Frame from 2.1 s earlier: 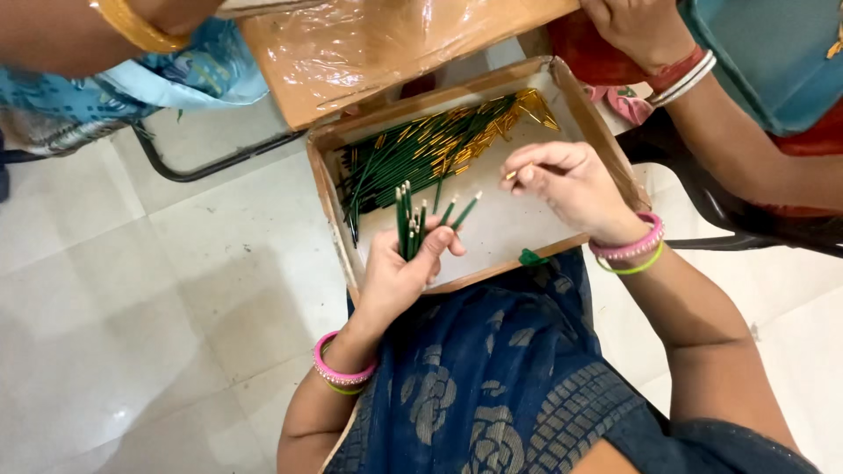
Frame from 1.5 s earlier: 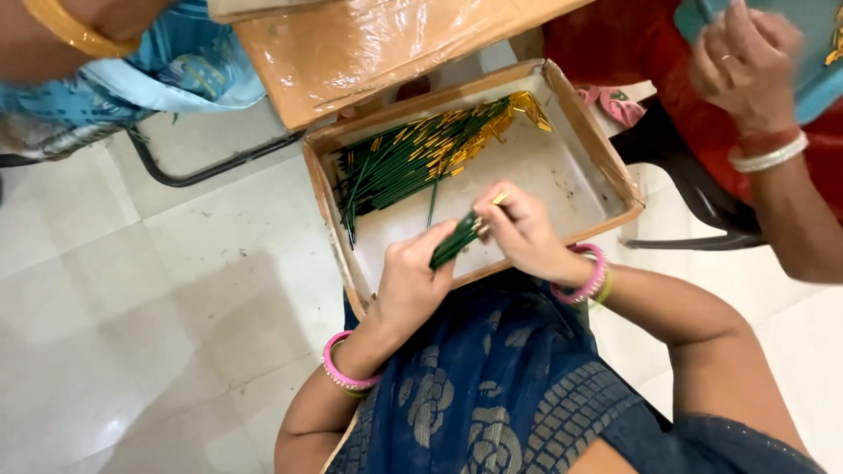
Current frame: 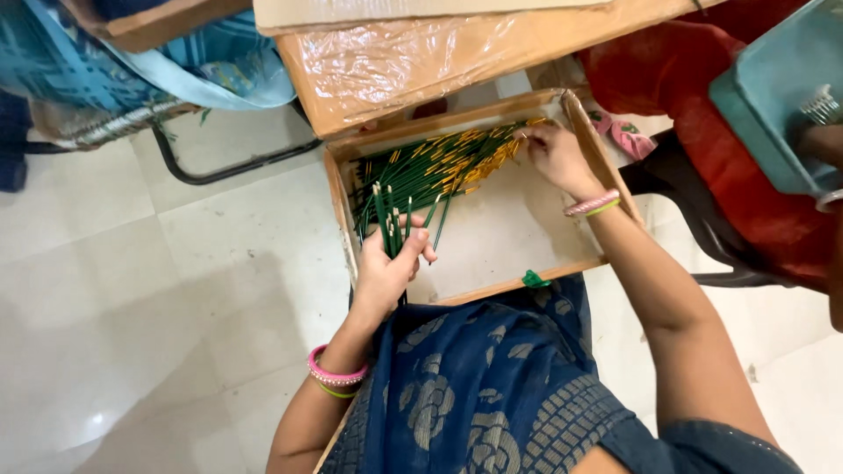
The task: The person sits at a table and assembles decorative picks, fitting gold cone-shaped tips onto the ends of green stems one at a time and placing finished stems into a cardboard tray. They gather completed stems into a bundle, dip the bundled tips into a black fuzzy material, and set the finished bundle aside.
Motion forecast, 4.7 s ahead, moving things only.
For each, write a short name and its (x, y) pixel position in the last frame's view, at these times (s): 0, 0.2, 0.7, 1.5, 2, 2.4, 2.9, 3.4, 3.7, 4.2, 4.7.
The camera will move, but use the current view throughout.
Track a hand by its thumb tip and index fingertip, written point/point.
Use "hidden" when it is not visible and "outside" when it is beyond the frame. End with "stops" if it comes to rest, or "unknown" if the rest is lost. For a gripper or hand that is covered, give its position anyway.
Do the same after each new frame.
bundle of green stems: (391, 229) (401, 241) (431, 250) (390, 264) (393, 247) (423, 263) (414, 257) (446, 245) (363, 243) (396, 244) (441, 232)
gold cone tip: hidden (511, 182) (521, 229) hidden hidden hidden hidden hidden hidden hidden hidden
green stem: (429, 215) (460, 229) (490, 249) hidden hidden hidden hidden hidden hidden hidden hidden
gold cone tip: hidden hidden hidden hidden hidden (522, 244) (512, 249) (481, 223) hidden hidden hidden
green stem: hidden hidden hidden hidden (434, 236) (487, 259) (480, 262) hidden hidden hidden hidden
left hand: (421, 231)/(425, 223) (442, 245)/(452, 235) (473, 264)/(482, 255) (409, 271)/(412, 273) (425, 249)/(423, 237) (461, 271)/(465, 257) (454, 271)/(465, 259) (447, 253)/(454, 226) (385, 226)/(395, 226) (407, 248)/(417, 245) (460, 237)/(464, 222)
right hand: (530, 148)/(519, 137) (518, 179)/(508, 176) (506, 237)/(503, 240) (522, 173)/(523, 175) (509, 197)/(494, 191) (531, 241)/(514, 238) (526, 244)/(511, 241) (466, 227)/(474, 225) (536, 161)/(537, 159) (545, 172)/(545, 161) (535, 197)/(521, 191)

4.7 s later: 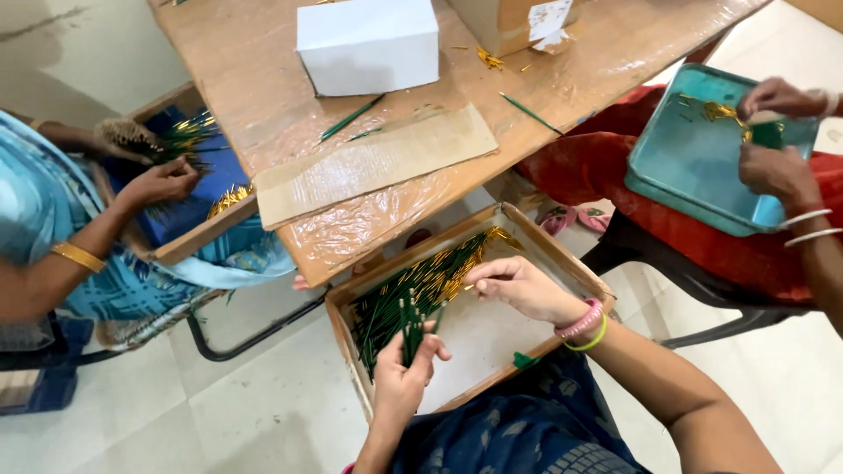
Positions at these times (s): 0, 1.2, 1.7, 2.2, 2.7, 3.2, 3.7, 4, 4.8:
bundle of green stems: (412, 336) (434, 348) (445, 344) (380, 335) (412, 335) (427, 351) (414, 332) (425, 352) (403, 331)
gold cone tip: (469, 287) (488, 323) hidden hidden hidden hidden hidden hidden hidden
green stem: (437, 320) (471, 343) (462, 331) hidden hidden hidden hidden hidden hidden
gold cone tip: hidden hidden hidden hidden hidden (482, 346) (479, 303) (485, 323) hidden
green stem: hidden hidden hidden hidden hidden hidden (450, 322) (465, 346) hidden
left hand: (428, 336)/(430, 322) (457, 358)/(468, 357) (466, 347)/(469, 341) (396, 337)/(409, 338) (419, 352)/(424, 345) (429, 364)/(430, 347) (433, 344)/(440, 335) (446, 363)/(456, 354) (404, 352)/(399, 329)
right hand: (481, 287)/(470, 285) (499, 319)/(488, 320) (476, 313)/(476, 318) (525, 256)/(526, 259) (497, 257)/(497, 254) (475, 339)/(474, 339) (492, 302)/(480, 298) (491, 312)/(487, 318) (489, 242)/(495, 244)

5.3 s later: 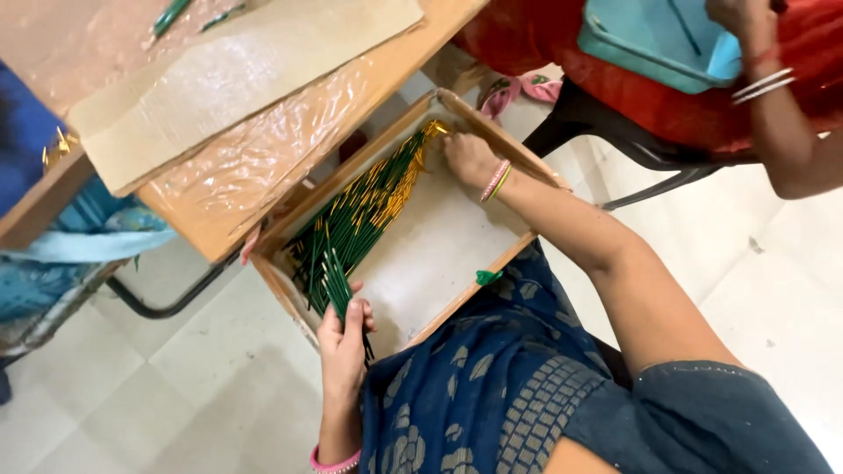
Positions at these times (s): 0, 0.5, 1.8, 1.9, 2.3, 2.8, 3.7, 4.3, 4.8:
bundle of green stems: (339, 290) (358, 288) (325, 283) (348, 284) (361, 301) (350, 302) (355, 279) (343, 256) (355, 255)
gold cone tip: hidden hidden hidden hidden hidden hidden (411, 207) (381, 205) (413, 214)
green stem: hidden hidden hidden hidden hidden hidden (392, 242) (369, 232) (391, 236)
left hand: (355, 302)/(362, 287) (371, 293)/(371, 277) (340, 291)/(355, 281) (361, 297)/(365, 286) (375, 309)/(376, 292) (359, 304)/(354, 281) (370, 274)/(376, 275) (355, 250)/(363, 264) (361, 247)/(366, 243)
right hand: (452, 147)/(459, 154) (421, 216)/(412, 214) (471, 158)/(476, 159) (464, 156)/(467, 156) (454, 157)/(457, 158) (462, 148)/(447, 142) (420, 196)/(412, 192) (384, 194)/(378, 195) (416, 208)/(408, 207)

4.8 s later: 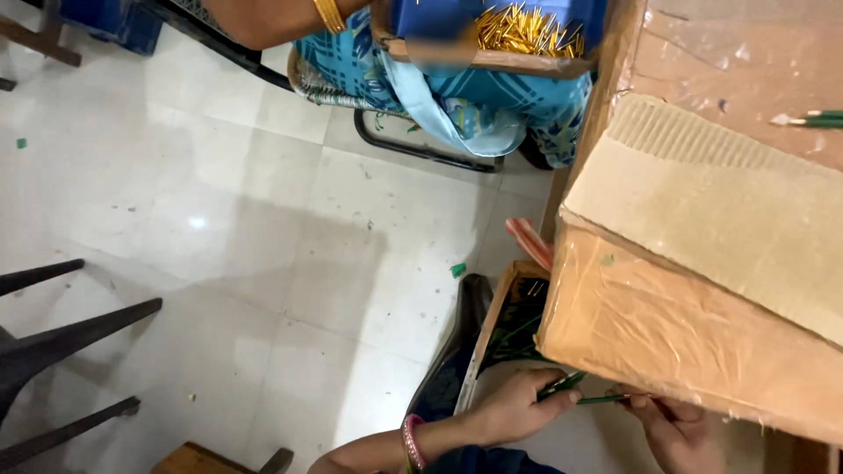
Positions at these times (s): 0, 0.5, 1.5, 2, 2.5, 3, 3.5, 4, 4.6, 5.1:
bundle of green stems: (558, 386) (552, 363) (540, 378) (548, 395) (550, 445) (555, 460) (530, 412) (523, 433) (522, 442) (529, 468)
gold cone tip: (630, 396) (623, 397) (609, 399) (612, 410) (619, 441) (659, 471) hidden hidden hidden hidden
green stem: (597, 399) (597, 376) (579, 398) (582, 414) (592, 453) (604, 472) hidden hidden hidden hidden
gold cone tip: hidden hidden hidden hidden hidden hidden hidden hidden (601, 425) (624, 452)
green stem: hidden hidden hidden hidden hidden hidden (571, 425) (559, 417) (566, 452) (585, 465)
left hand: (576, 397)/(577, 387) (579, 371)/(586, 353) (561, 390)/(559, 395) (564, 414)/(565, 416) (574, 468)/(568, 459) outside (550, 432)/(555, 435) (532, 452)/(545, 442) (539, 460)/(542, 450) outside
right hand: (641, 397)/(634, 385) (657, 421)/(672, 381) (627, 399)/(613, 391) (618, 412)/(605, 404) (641, 469)/(620, 423) (637, 470)/(626, 447) (598, 410)/(590, 397) (593, 433)/(589, 399) (625, 443)/(609, 417) outside/(631, 451)

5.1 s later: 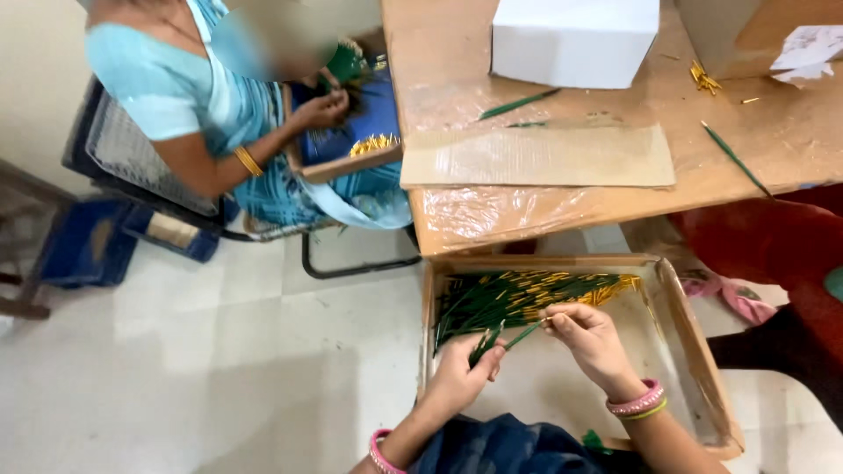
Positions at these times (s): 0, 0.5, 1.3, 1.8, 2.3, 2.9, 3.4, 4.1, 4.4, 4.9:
bundle of green stems: (483, 348) (504, 333) (519, 318) (454, 328) (501, 360) (480, 329) (506, 353) (522, 374) (523, 376) (530, 386)
gold cone tip: (547, 320) (562, 311) (552, 290) hidden hidden hidden hidden hidden hidden hidden
green stem: (522, 334) (539, 326) (528, 308) hidden hidden hidden hidden hidden hidden hidden
green stem: hidden hidden hidden hidden hidden hidden (528, 345) (554, 372) (561, 371) (564, 373)
left hand: (504, 350)/(508, 351) (519, 339)/(521, 343) (513, 332)/(512, 319) (468, 314)/(477, 311) (510, 371)/(510, 372) (493, 328)/(492, 317) (518, 353)/(525, 341) (541, 380)/(547, 379) (545, 382)/(549, 389) (552, 389)/(562, 386)
right hand: (565, 322)/(553, 320) (562, 308)/(554, 314) (553, 298)/(553, 298) (623, 275)/(616, 271) (634, 276)/(631, 275) (617, 294)/(612, 287) (647, 329)/(640, 314) (604, 358)/(594, 351) (602, 361)/(592, 354) (585, 367)/(580, 365)

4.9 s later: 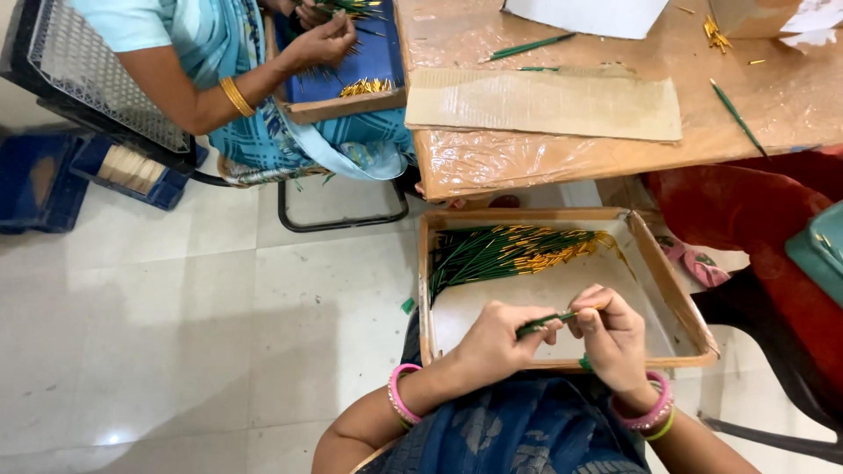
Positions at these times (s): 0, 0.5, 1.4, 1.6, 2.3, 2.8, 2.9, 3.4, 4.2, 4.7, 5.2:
bundle of green stems: (529, 328) (470, 287) (467, 304) (472, 305) (477, 312) (474, 302) (456, 279) (459, 295) (496, 283) (519, 300) (531, 307)
gold cone tip: hidden hidden hidden hidden hidden hidden hidden hidden (552, 261) (569, 289) (556, 272)
green stem: hidden hidden hidden hidden hidden hidden hidden hidden hidden (549, 298) (534, 287)
left hand: (553, 330)/(560, 328) (482, 283)/(485, 270) (483, 315)/(480, 310) (487, 317)/(483, 308) (480, 324)/(486, 306) (476, 312)/(484, 307) (466, 288)/(470, 273) (467, 301)/(474, 287) (511, 286)/(514, 279) (537, 306)/(546, 301) (528, 300)/(528, 290)
right hand: (579, 312)/(574, 311) (613, 276)/(620, 277) (546, 300)/(545, 265) (554, 292)/(568, 259) (631, 237)/(623, 223) (602, 253)/(600, 249) (609, 265)/(614, 267) (610, 260)/(609, 263) (567, 267)/(555, 257) (585, 284)/(573, 277) (552, 276)/(547, 286)

